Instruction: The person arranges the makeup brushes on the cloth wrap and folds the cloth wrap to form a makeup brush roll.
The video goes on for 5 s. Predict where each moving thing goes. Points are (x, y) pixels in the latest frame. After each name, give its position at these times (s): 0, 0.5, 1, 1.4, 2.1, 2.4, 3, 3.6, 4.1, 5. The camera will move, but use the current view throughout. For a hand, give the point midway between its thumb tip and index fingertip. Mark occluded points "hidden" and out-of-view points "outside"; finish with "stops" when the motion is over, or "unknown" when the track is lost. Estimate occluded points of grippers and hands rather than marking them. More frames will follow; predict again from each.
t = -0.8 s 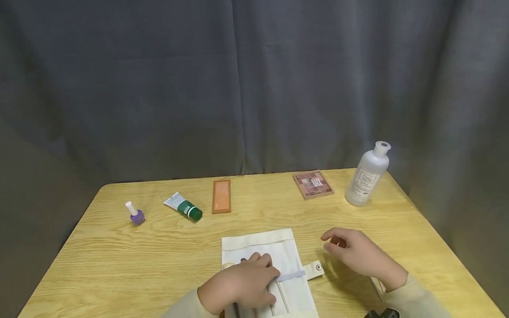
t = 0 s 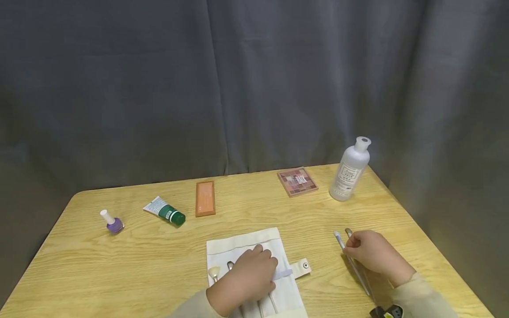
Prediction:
light blue makeup brush: (352, 263) (348, 263) (324, 237) (311, 223) (273, 223) (267, 235) (271, 241) (274, 250) (274, 260) (277, 284)
left hand: (274, 271) (276, 275) (275, 278) (276, 276) (275, 275) (275, 276) (274, 275) (273, 275) (272, 275) (263, 280)
right hand: (340, 246) (334, 246) (318, 210) (310, 197) (275, 197) (266, 207) (268, 211) (270, 221) (267, 229) (268, 252)

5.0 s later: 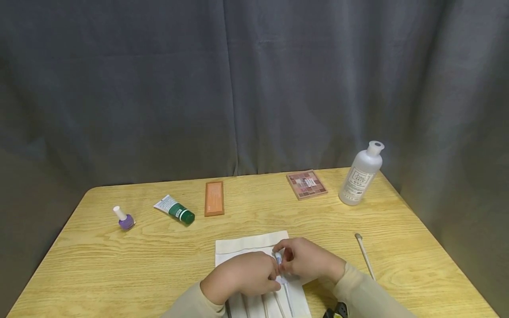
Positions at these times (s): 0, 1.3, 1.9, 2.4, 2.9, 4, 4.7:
light blue makeup brush: (285, 287) (293, 299) stops
white makeup brush with gray bristles: (368, 262) hidden (372, 266) (372, 265) (350, 244) (294, 230) (293, 241)
left hand: (271, 282) (298, 276) (299, 279) (296, 278) stops
right hand: (276, 254) (309, 235) (348, 234) (349, 233) (338, 207) (292, 197) (286, 207)

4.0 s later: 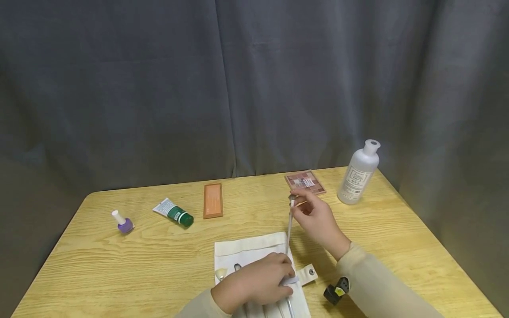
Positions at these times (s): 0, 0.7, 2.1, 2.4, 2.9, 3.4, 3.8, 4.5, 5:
white cloth brush wrap: (260, 282) (260, 282) (260, 281) (260, 281) (261, 281) (259, 278) (261, 283) (273, 278) (273, 266)
white makeup brush with gray bristles: (289, 230) (289, 241) (294, 286) (295, 287) (285, 260) (276, 237) stops
left hand: (292, 278) (293, 279) (287, 275) (285, 273) (284, 271) (276, 262) (268, 266) (265, 297) (247, 280)
right hand: (290, 198) (284, 208) (286, 257) (282, 257) (282, 270) unknown

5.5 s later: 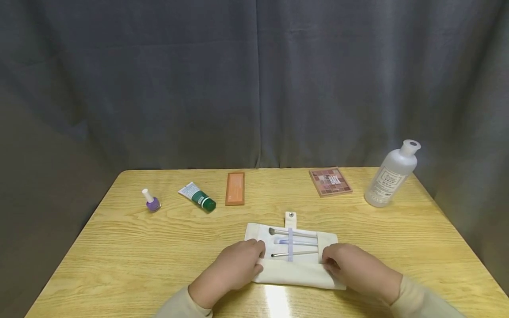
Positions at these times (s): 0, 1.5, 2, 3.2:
white cloth brush wrap: (292, 260) (292, 242) (294, 244) (294, 249)
left hand: (261, 258) (267, 229) (283, 243) (284, 243)
right hand: (321, 261) (319, 228) (302, 221) (285, 238)

